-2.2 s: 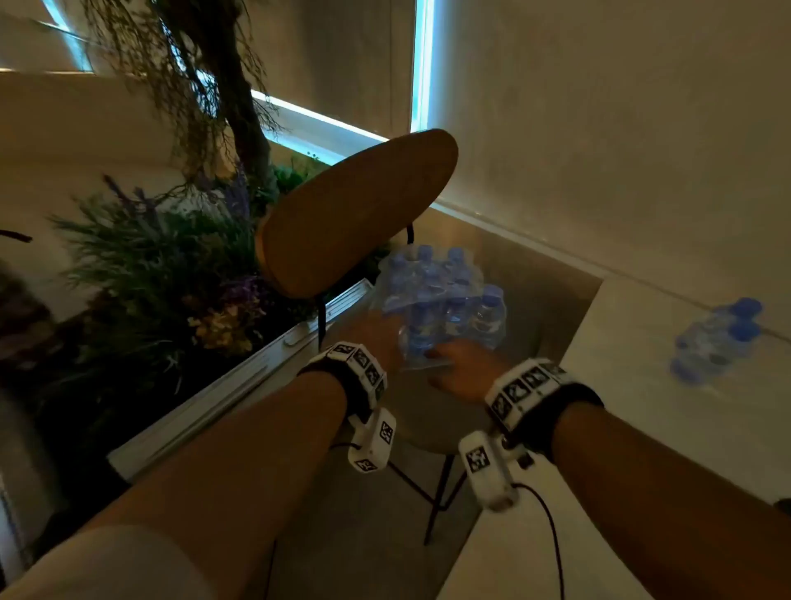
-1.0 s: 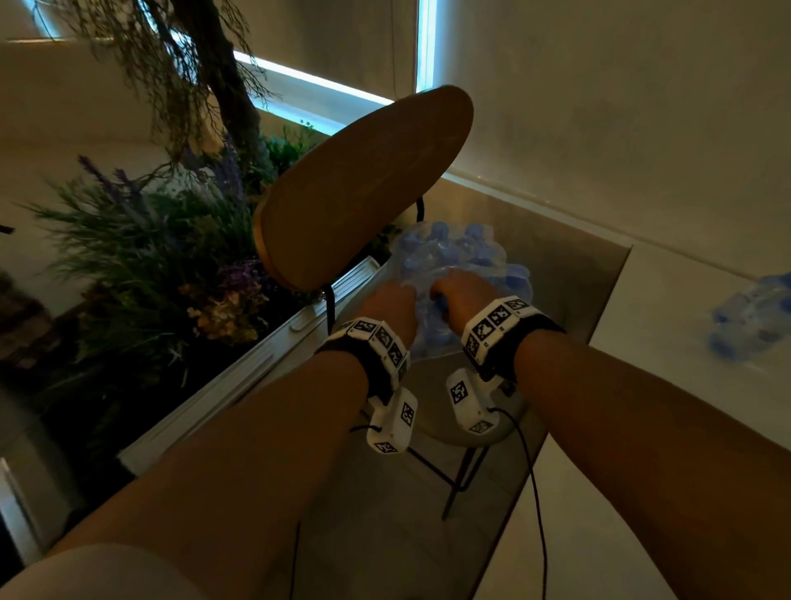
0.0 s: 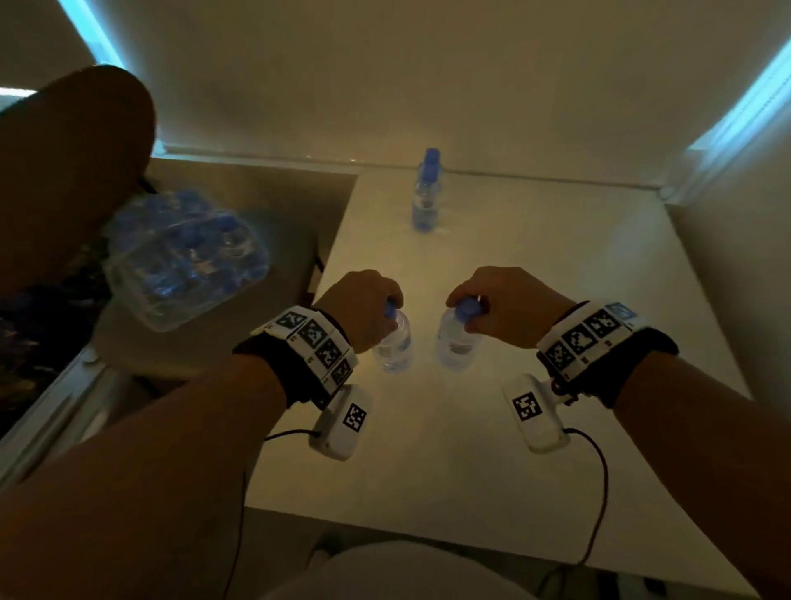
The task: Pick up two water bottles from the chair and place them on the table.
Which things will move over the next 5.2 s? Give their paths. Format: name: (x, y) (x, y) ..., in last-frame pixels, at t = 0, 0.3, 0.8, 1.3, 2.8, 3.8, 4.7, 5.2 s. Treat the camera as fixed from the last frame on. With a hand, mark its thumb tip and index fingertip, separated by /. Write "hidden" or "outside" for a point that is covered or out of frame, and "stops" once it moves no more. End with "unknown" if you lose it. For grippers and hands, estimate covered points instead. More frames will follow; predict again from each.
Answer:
small water bottle with blue cap: (393, 338) (467, 347) (468, 339) (464, 338) hidden hidden (457, 321) (457, 321)
small water bottle with blue cap: (459, 334) (521, 349) (500, 338) (496, 337) hidden hidden (499, 325) (499, 325)
small water bottle with blue cap: hidden hidden hidden hidden hidden hidden (386, 371) (460, 376)
small water bottle with blue cap: hidden hidden hidden hidden (239, 243) hidden (460, 382) (516, 383)
left hand: (396, 318)/(398, 304) (464, 325)/(470, 320) (462, 318)/(476, 314) (456, 318)/(478, 311) unknown
right hand: (466, 328)/(449, 304) (530, 339)/(510, 318) (510, 323)/(493, 307) (508, 325)/(491, 308) unknown

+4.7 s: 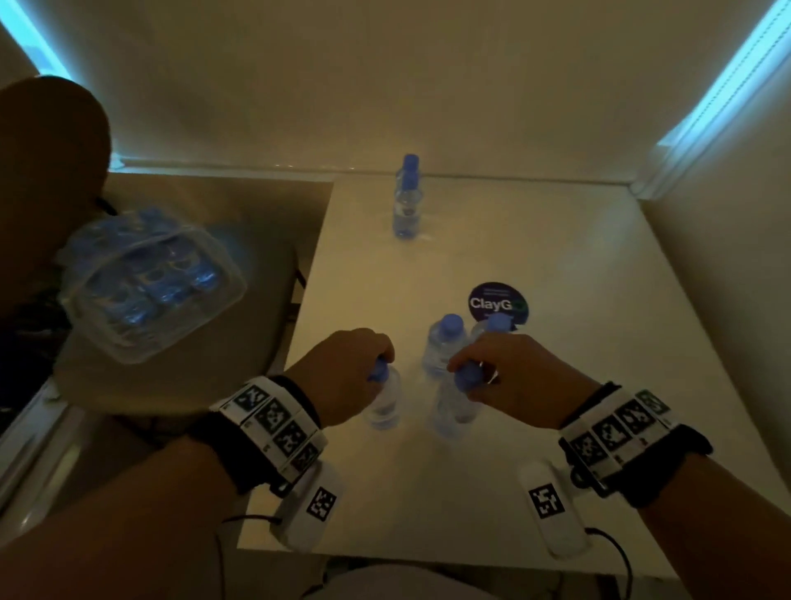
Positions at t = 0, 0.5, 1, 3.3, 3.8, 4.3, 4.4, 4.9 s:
small water bottle with blue cap: (383, 396) (465, 397) (472, 394) hidden hidden hidden hidden hidden
small water bottle with blue cap: (459, 400) (524, 398) (514, 391) hidden hidden hidden hidden hidden
left hand: (380, 374)/(387, 359) (459, 371)/(467, 364) (466, 367)/(475, 364) unknown
right hand: (469, 389)/(449, 368) (535, 385)/(511, 366) (519, 369)/(500, 357) unknown

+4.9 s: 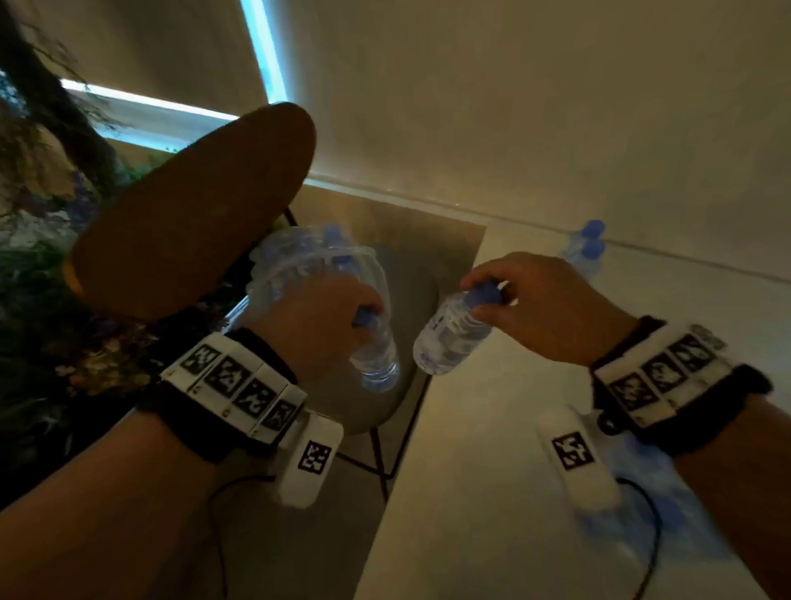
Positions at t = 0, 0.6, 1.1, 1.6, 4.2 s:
small water bottle with blue cap: (374, 350) outside outside (775, 506) hidden
small water bottle with blue cap: (452, 330) outside outside outside hidden
left hand: (375, 320)/(382, 309) outside outside outside unknown
right hand: (478, 309)/(462, 287) outside outside outside unknown

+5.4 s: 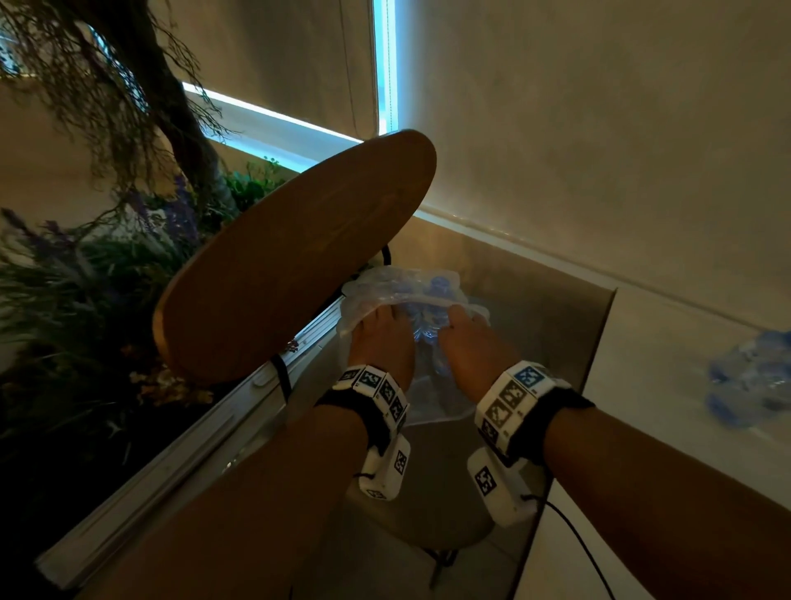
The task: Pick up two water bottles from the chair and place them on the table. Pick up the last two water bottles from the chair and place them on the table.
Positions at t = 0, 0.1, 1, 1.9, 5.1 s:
left hand: (397, 344)/(394, 320) (398, 359)/(393, 343) outside unknown

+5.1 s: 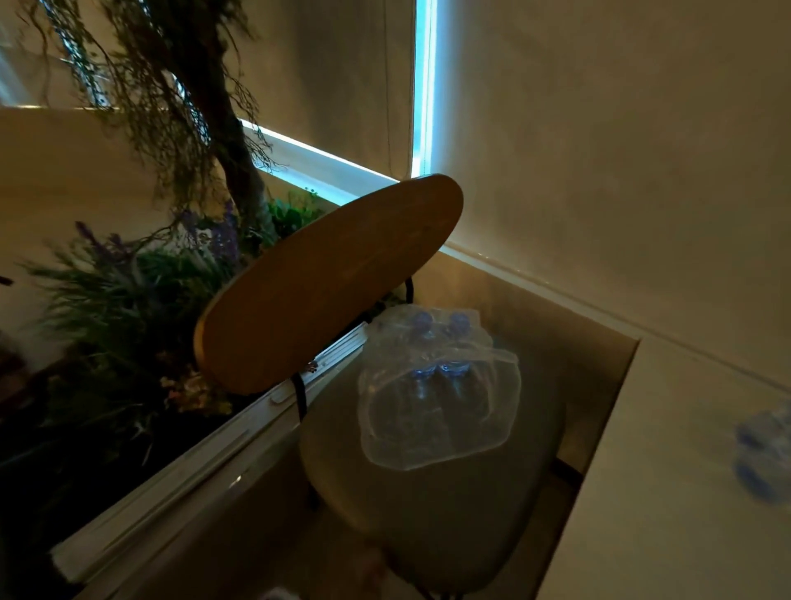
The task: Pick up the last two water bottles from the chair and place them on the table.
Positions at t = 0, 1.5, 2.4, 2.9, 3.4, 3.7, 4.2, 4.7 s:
small water bottle with blue cap: (423, 345) hidden outside hidden hidden hidden outside outside
small water bottle with blue cap: (456, 345) hidden outside hidden hidden hidden hidden hidden

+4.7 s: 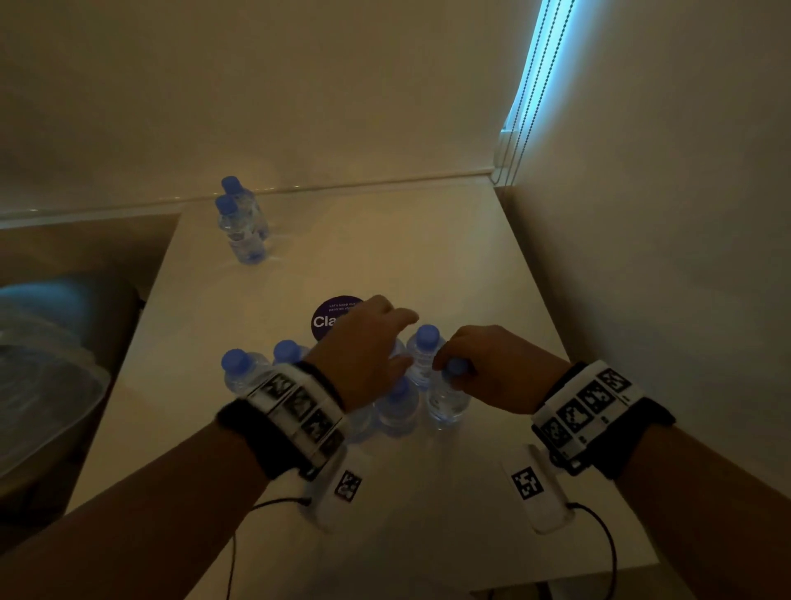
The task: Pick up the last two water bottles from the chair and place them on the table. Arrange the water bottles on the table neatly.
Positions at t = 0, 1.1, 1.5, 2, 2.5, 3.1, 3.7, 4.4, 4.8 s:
small water bottle with blue cap: (245, 371) (245, 371) (245, 371) (245, 371) (245, 371) (250, 374) (242, 302) (268, 197) (274, 203)
small water bottle with blue cap: (290, 356) (290, 356) (290, 356) (290, 356) (290, 356) (286, 370) (293, 305) (313, 210) (305, 201)

